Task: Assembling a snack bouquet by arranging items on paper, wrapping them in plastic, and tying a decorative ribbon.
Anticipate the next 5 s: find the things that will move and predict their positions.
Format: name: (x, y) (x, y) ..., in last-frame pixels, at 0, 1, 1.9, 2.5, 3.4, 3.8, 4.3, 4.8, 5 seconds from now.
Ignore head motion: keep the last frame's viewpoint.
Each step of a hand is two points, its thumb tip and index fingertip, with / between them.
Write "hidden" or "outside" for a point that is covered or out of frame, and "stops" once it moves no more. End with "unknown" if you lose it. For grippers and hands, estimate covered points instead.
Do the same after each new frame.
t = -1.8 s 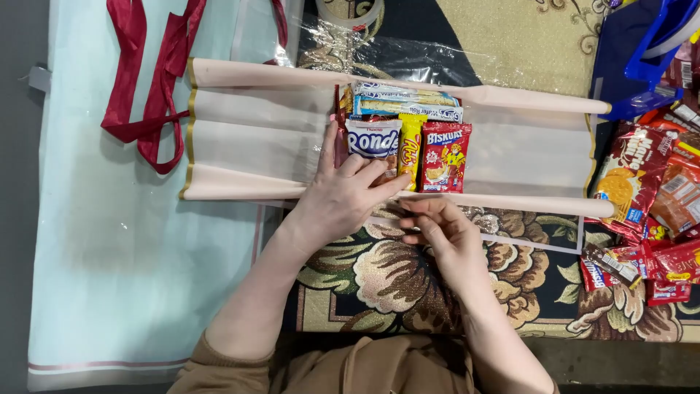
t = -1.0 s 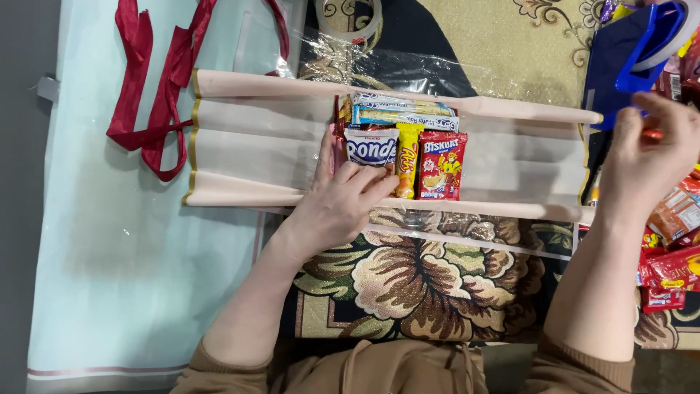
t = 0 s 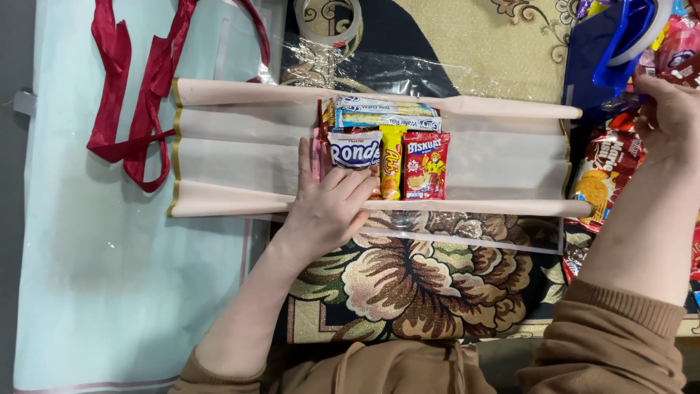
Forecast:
snack packets in pleated pink wrapping paper: (383, 149) (384, 149) (381, 147) (380, 150) (379, 150) (387, 161) (436, 102) (394, 154) (378, 172)
short strip of clear tape: hidden hidden (356, 208) (346, 218) hidden hidden hidden hidden hidden
left hand: (369, 207)/(377, 178) (341, 205)/(347, 187) (339, 205)/(342, 195) (330, 198)/(348, 183) (392, 222)/(390, 217) (397, 229)/(393, 211) (371, 148)/(362, 116) (393, 120)/(396, 126) (385, 127)/(387, 128)
right hand: (631, 75)/(648, 83) (650, 122)/(644, 125) (391, 220)/(383, 195) (375, 233)/(369, 216) (437, 101)/(438, 78) (433, 121)/(430, 118) (510, 150)/(499, 127) (387, 223)/(393, 198) (368, 258)/(355, 244)

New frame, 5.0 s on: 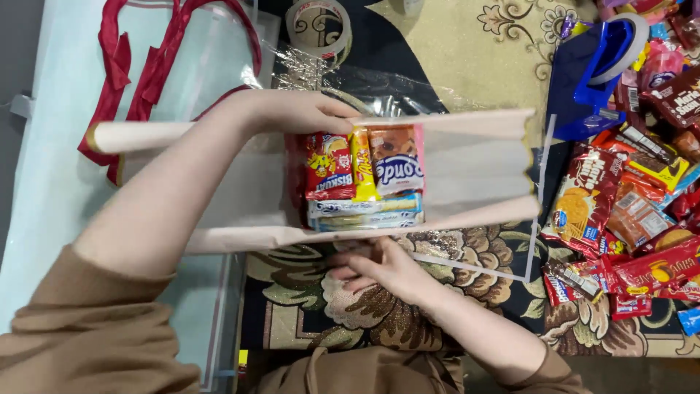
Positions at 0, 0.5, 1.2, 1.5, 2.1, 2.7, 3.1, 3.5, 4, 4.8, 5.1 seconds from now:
long strip of clear tape: hidden hidden hidden hidden hidden (596, 178) (590, 184) (588, 180) (398, 148) (364, 179) (365, 180)
left hand: (360, 133)/(367, 135) (349, 201)/(344, 205) (351, 210)/(359, 199) (356, 212)/(360, 196) (462, 205)/(476, 201) (587, 128)/(584, 133) (597, 123)/(594, 135) (607, 107)/(603, 106) (324, 112)/(319, 109) (290, 182)/(286, 185) (293, 182)/(288, 182)
right hand: (345, 262)/(335, 249) (384, 210)/(381, 210) (367, 212)/(368, 209) (422, 175)/(414, 169) (614, 97)/(618, 104) (593, 225)/(591, 236) (570, 244)/(569, 248) (579, 244)/(578, 246) (470, 183)/(471, 179) (437, 169)/(439, 169) (434, 171)/(433, 173)

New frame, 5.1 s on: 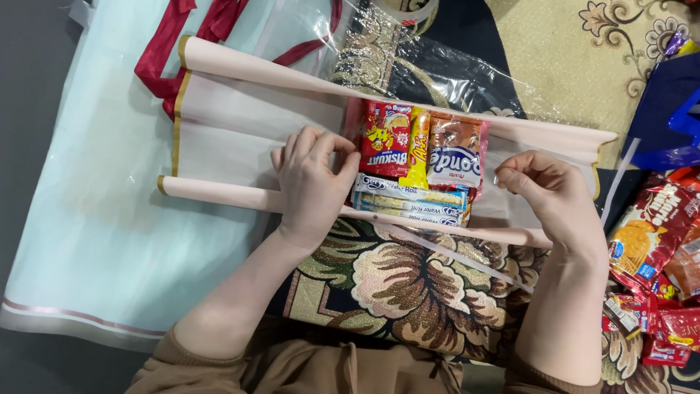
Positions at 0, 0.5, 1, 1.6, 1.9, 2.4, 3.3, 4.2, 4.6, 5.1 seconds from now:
long strip of clear tape: (429, 167) (431, 169) (434, 177) (432, 180) (431, 182) (433, 180) hidden hidden hidden hidden
left hand: (354, 154)/(349, 153) (415, 152)/(439, 155) (428, 184)/(452, 171) (418, 169)/(455, 189) (417, 171)/(455, 191) (424, 168)/(458, 191) (392, 173)/(396, 165) (388, 191)/(396, 183) (389, 189)/(392, 187) (380, 180)/(378, 177)
right hand: (503, 173)/(501, 175) (496, 179)/(498, 175) (480, 187)/(484, 183) (471, 190)/(477, 192) (481, 197)/(492, 194) (507, 183)/(505, 184) (442, 199)/(420, 186) (430, 198)/(414, 187) stops

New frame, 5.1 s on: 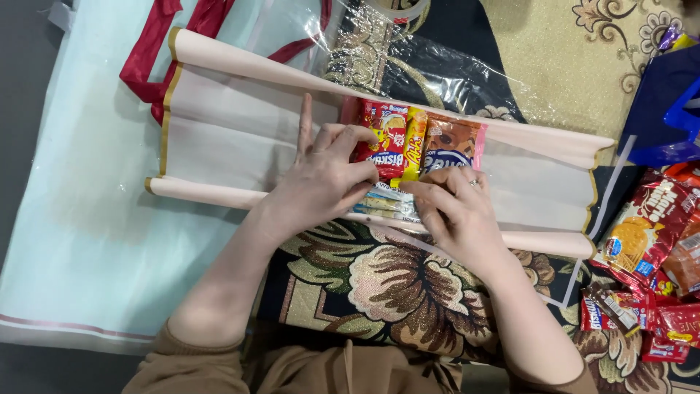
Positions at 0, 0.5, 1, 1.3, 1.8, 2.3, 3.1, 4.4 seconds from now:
left hand: (373, 182)/(371, 179) (373, 191)/(372, 178) (391, 201)/(402, 151) (382, 186)/(396, 157) (371, 172)/(382, 157) (364, 167)/(378, 157) (381, 169)/(377, 166) (646, 177)/(654, 178)
right hand: (422, 198)/(403, 187) (410, 212)/(414, 189) (389, 232)/(411, 162) (389, 237)/(409, 163) (396, 224)/(404, 163) (402, 217)/(398, 169) outside outside

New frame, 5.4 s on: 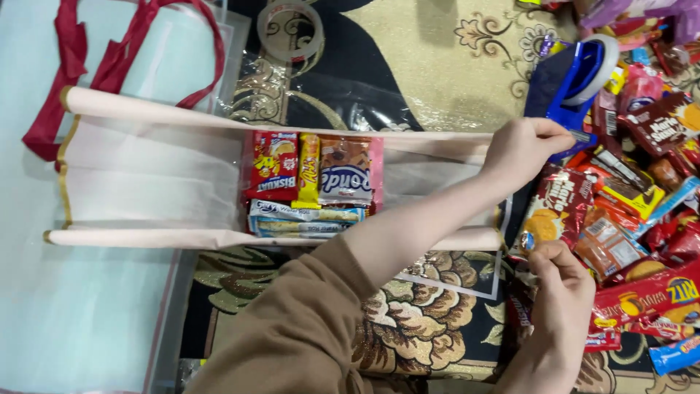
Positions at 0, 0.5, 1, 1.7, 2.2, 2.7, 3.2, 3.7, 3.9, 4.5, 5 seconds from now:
snack packets in pleated pink wrapping paper: (310, 184) (310, 184) (310, 184) (310, 184) (310, 184) (306, 189) (308, 187) (299, 187) stops
strip of clear tape: (553, 195) (306, 230) (281, 241) (273, 260) (283, 265) (283, 261) (277, 262) (282, 258) (283, 258) (276, 260) hidden
left hand: (574, 140)/(572, 141) (298, 166)/(297, 164) (280, 180)/(279, 182) (252, 274)/(256, 278) (272, 296)/(264, 304) (278, 293)/(279, 296) (274, 292)/(274, 298) (271, 281)/(265, 290) (272, 279)/(268, 284) (277, 292)/(280, 295) (263, 252)/(283, 222)
right hand: (534, 256)/(534, 260) (315, 298)/(314, 310) (284, 301)/(283, 312) (277, 301)/(283, 310) (289, 295)/(300, 306) (276, 222)/(273, 214) (282, 232)/(276, 211) (283, 260)/(273, 199) (278, 257)/(279, 193) (272, 284)/(270, 287) (267, 281)/(270, 286)

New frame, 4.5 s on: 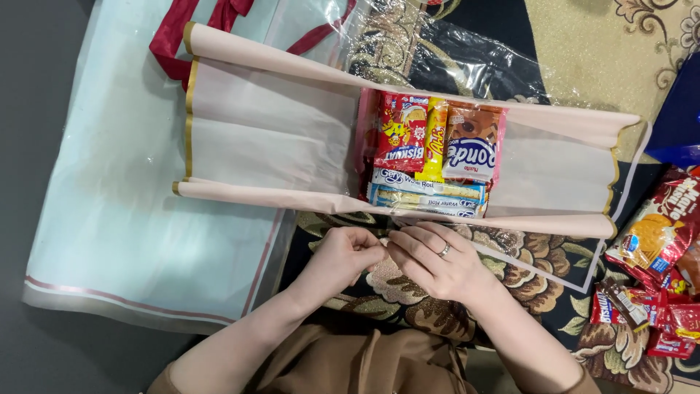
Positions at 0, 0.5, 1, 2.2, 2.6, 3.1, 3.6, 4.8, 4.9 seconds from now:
snack packets in pleated pink wrapping paper: (433, 154) (434, 157) (436, 157) (437, 156) (441, 151) (449, 138) (450, 135) (444, 144) (442, 145)
left hand: (384, 254)/(383, 256) (374, 213)/(412, 188) (376, 204)/(414, 179) (377, 194)/(409, 179) (379, 193)/(410, 175) (403, 171)/(427, 156) (407, 165)/(427, 151) (392, 182)/(415, 167) (376, 188)/(412, 169)
right hand: (391, 248)/(389, 251) (392, 244)/(393, 249) (393, 243)/(394, 248) (400, 229)/(393, 223) (392, 234)/(388, 211) (393, 230)/(397, 202) (405, 228)/(404, 196) (404, 233)/(405, 217) (421, 236)/(420, 238)

